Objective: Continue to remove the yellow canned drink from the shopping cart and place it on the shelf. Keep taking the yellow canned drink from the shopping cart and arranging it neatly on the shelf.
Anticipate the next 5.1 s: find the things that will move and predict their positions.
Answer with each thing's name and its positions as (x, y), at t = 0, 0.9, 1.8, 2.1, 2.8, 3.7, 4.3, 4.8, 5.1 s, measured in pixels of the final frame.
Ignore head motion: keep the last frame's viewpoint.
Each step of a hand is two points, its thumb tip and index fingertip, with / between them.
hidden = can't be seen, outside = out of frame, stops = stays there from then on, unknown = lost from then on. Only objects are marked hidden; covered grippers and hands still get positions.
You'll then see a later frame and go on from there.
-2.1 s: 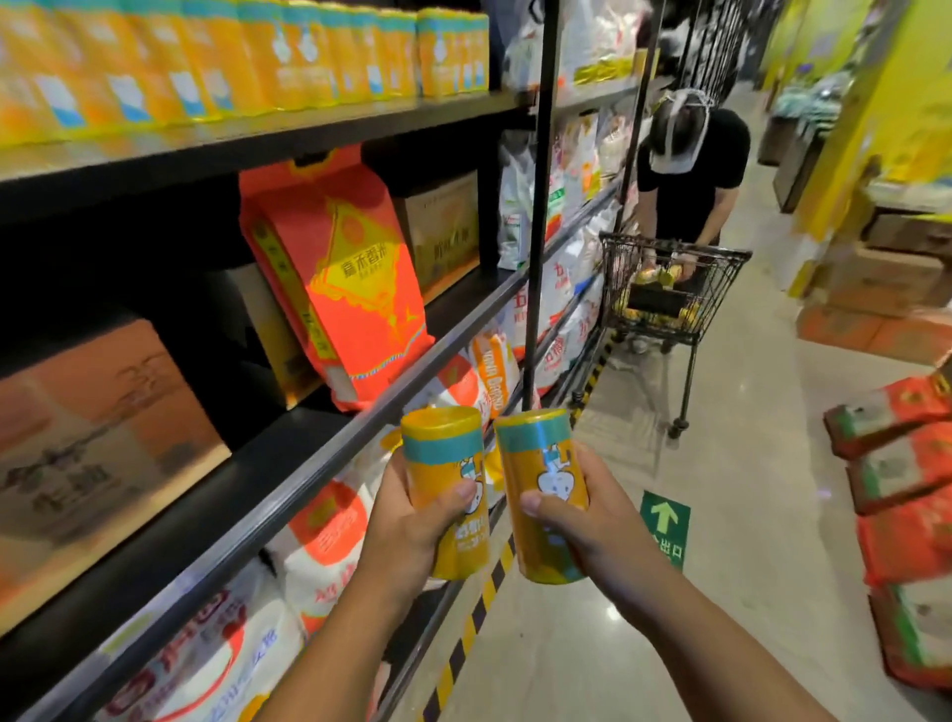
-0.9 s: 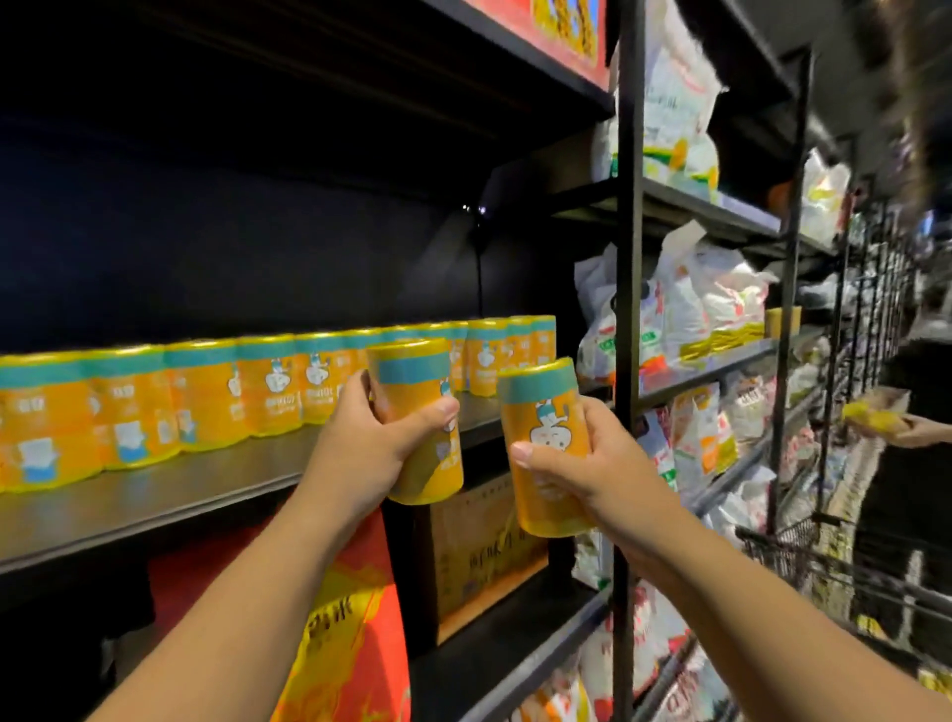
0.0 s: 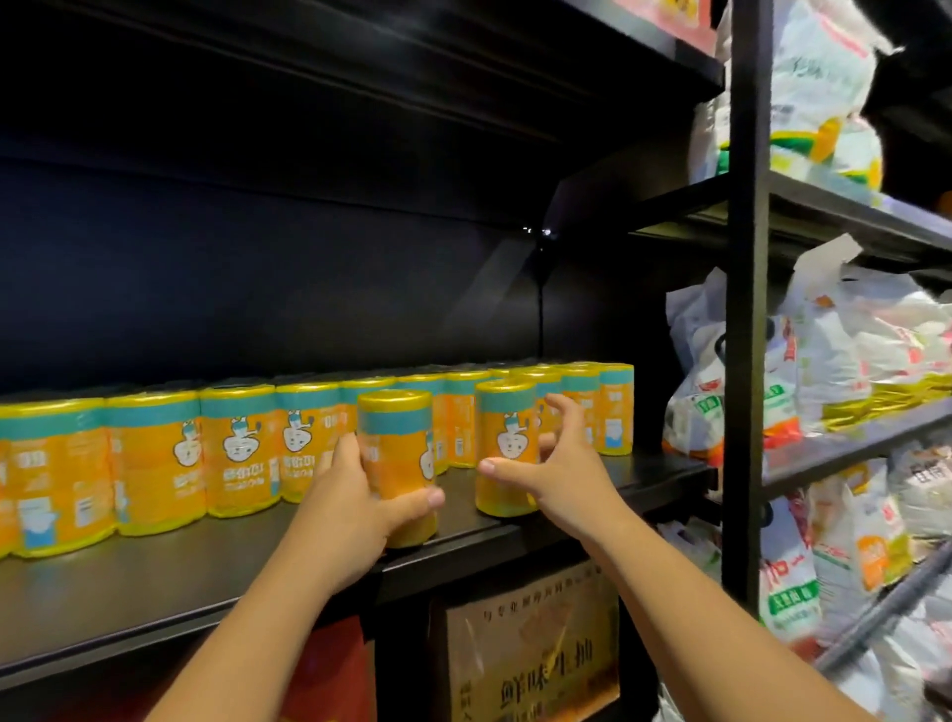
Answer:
yellow can with teal band: (399, 466) (399, 460) (446, 435) (456, 435) hidden hidden hidden hidden hidden
yellow can with teal band: (507, 447) (503, 428) (510, 428) (510, 428) hidden hidden hidden hidden hidden
left hand: (449, 489)/(386, 441) (417, 491)/(373, 460) (459, 461)/(414, 436) (472, 487)/(424, 466) outside unknown
right hand: (479, 463)/(534, 399) (497, 466)/(485, 437) (526, 459)/(510, 430) (532, 460)/(517, 441) outside unknown

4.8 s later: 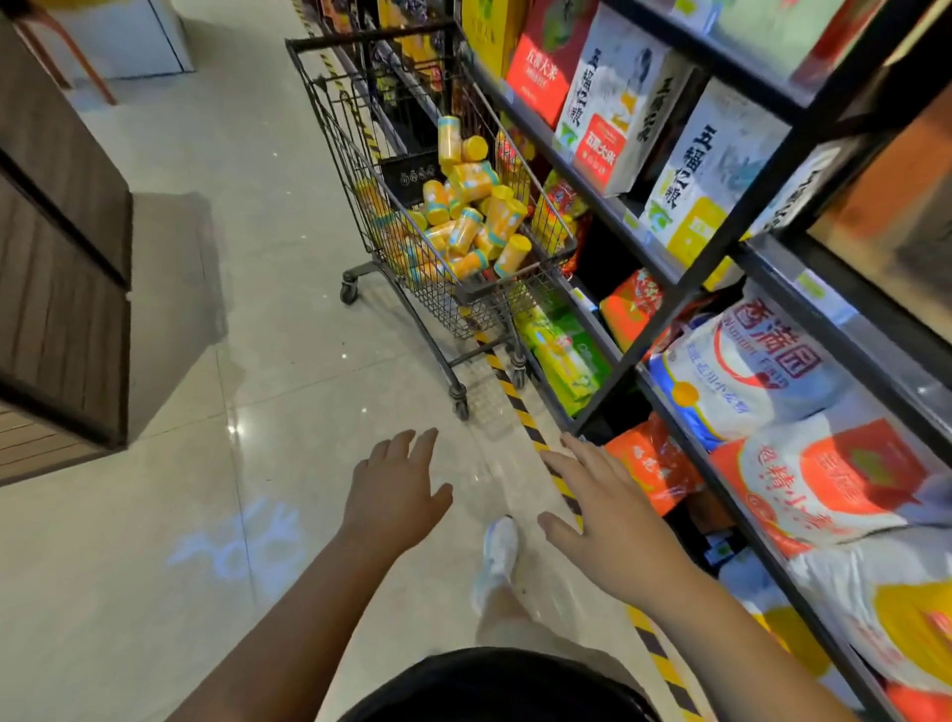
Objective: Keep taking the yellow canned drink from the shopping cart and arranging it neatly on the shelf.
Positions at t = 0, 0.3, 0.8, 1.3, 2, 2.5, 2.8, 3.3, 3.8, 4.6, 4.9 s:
yellow can with teal band: (449, 141) (449, 141) (449, 141) (449, 141) (449, 141) (449, 141) (449, 141) (451, 135) (425, 127) (432, 88) (449, 70)
yellow can with teal band: hidden hidden (478, 186) (478, 186) (478, 186) (478, 186) (478, 186) (478, 186) (481, 184) (457, 97) (474, 108)
left hand: (451, 482)/(431, 424) (432, 363)/(413, 323) (359, 275)/(335, 267) (301, 194)/(295, 172) (374, 88)/(374, 85) (413, 112)/(417, 104) (445, 129)/(438, 125) (463, 141)/(444, 145) (431, 133)/(427, 129) (442, 82)/(452, 96) (457, 62)/(470, 86)
right hand: (539, 510)/(540, 445) (513, 385)/(511, 334) (410, 275)/(404, 250) (345, 192)/(354, 174) (425, 123)/(440, 113) (451, 118)/(472, 113) (453, 82)/(475, 93) (443, 126)/(466, 128) (464, 170)/(486, 187) (448, 60)/(464, 105) (463, 77)/(482, 108)

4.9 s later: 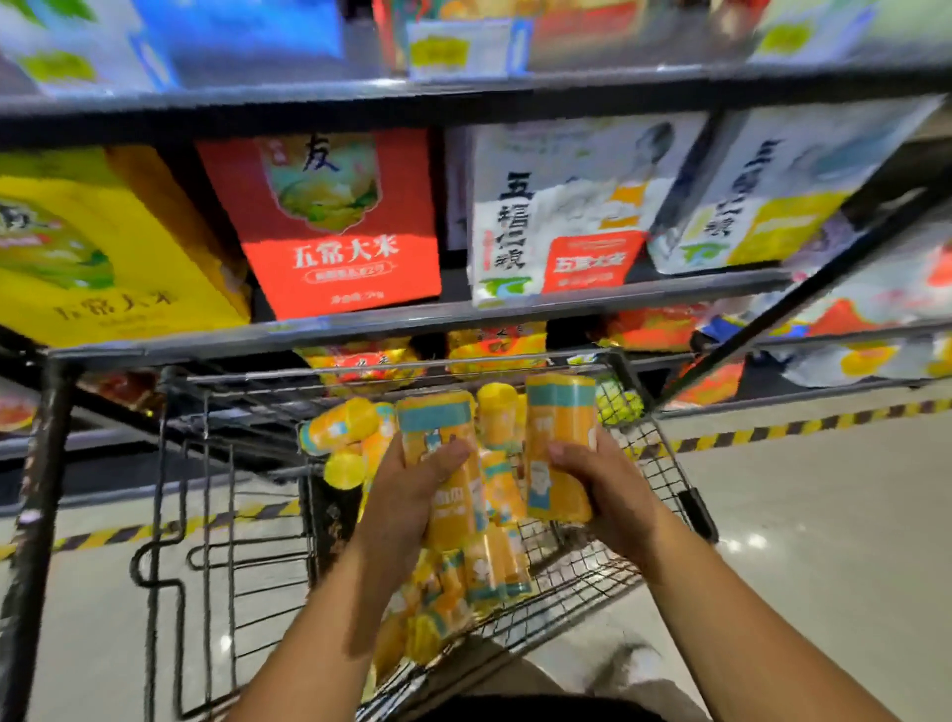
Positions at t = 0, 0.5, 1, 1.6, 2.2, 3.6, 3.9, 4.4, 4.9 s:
yellow can with teal band: (442, 469) (898, 548) outside outside outside outside outside outside outside
yellow can with teal band: (561, 447) outside outside outside outside outside outside outside outside
left hand: (471, 451)/(456, 426) outside/(916, 509) outside outside outside outside outside outside outside
right hand: (542, 456)/(535, 424) outside outside outside outside outside outside outside outside

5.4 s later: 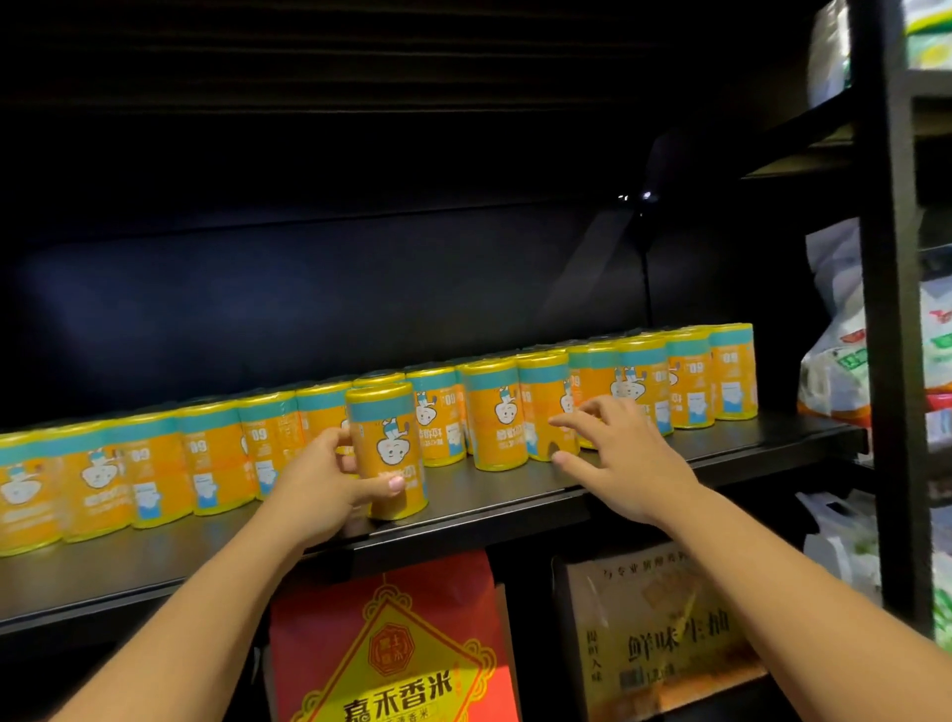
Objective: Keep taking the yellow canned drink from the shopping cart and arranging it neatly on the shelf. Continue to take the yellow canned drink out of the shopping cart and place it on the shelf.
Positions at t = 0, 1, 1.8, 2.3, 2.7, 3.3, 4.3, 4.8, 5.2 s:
yellow can with teal band: (387, 450) (441, 426) (450, 469) hidden hidden hidden hidden hidden hidden
left hand: (406, 484)/(375, 440) (461, 471)/(413, 442) outside outside unknown
right hand: (556, 452)/(549, 417) (548, 457)/(543, 420) outside outside unknown

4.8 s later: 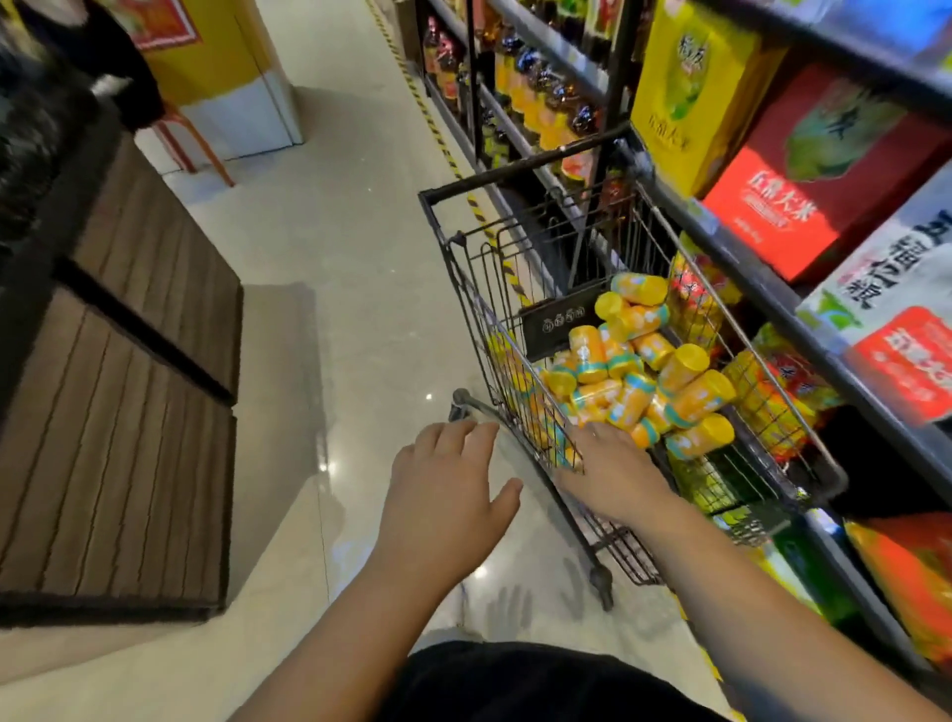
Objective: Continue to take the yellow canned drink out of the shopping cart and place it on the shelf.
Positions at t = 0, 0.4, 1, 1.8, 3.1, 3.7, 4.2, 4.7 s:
yellow can with teal band: (588, 353) (588, 353) (588, 353) (588, 353) (579, 348) (682, 325) outside outside
yellow can with teal band: hidden hidden (575, 435) (575, 435) (611, 417) (680, 441) outside hidden
left hand: (518, 477)/(491, 425) (512, 381)/(503, 348) (597, 311)/(586, 300) (568, 359)/(590, 353) (577, 352)/(590, 338) (697, 322)/(709, 338) outside unknown
right hand: (554, 472)/(571, 434) (552, 401)/(574, 363) (615, 358)/(633, 346) (605, 374)/(633, 376) (607, 376)/(624, 379) (679, 379)/(695, 409) outside unknown

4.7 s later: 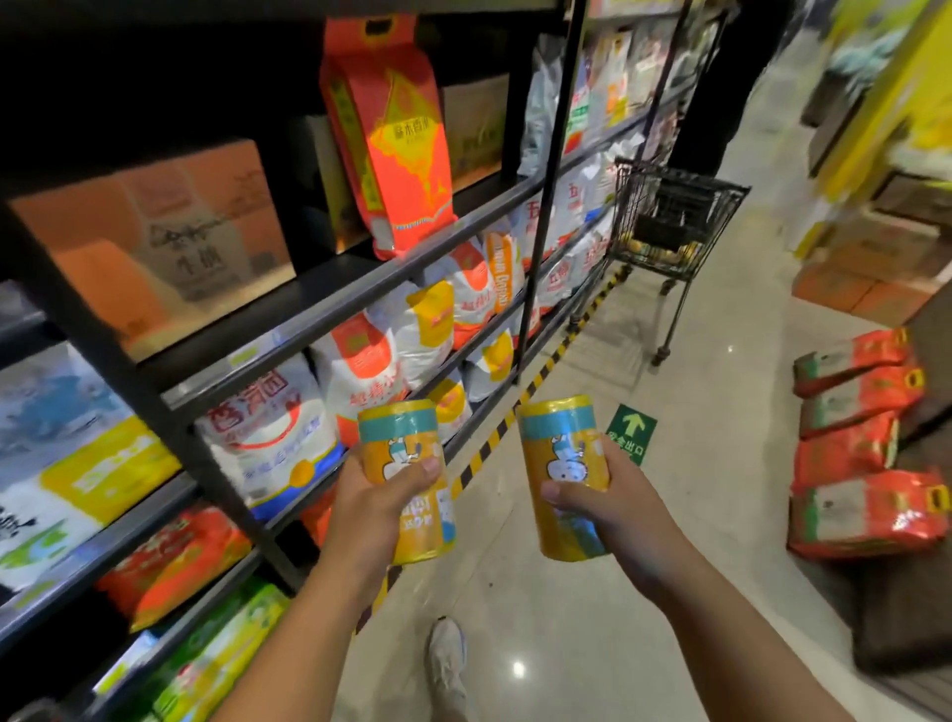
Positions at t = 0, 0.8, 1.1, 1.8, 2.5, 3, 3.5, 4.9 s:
yellow can with teal band: (408, 481) (381, 99) outside outside outside outside outside hidden
yellow can with teal band: (570, 478) (508, 133) (504, 22) outside outside outside outside hidden
left hand: (435, 469)/(413, 439) (414, 65)/(387, 59) outside outside outside outside outside (442, 237)/(411, 234)
right hand: (547, 499)/(552, 450) (483, 114)/(497, 113) (487, 17)/(495, 10) outside outside outside outside (480, 216)/(462, 208)

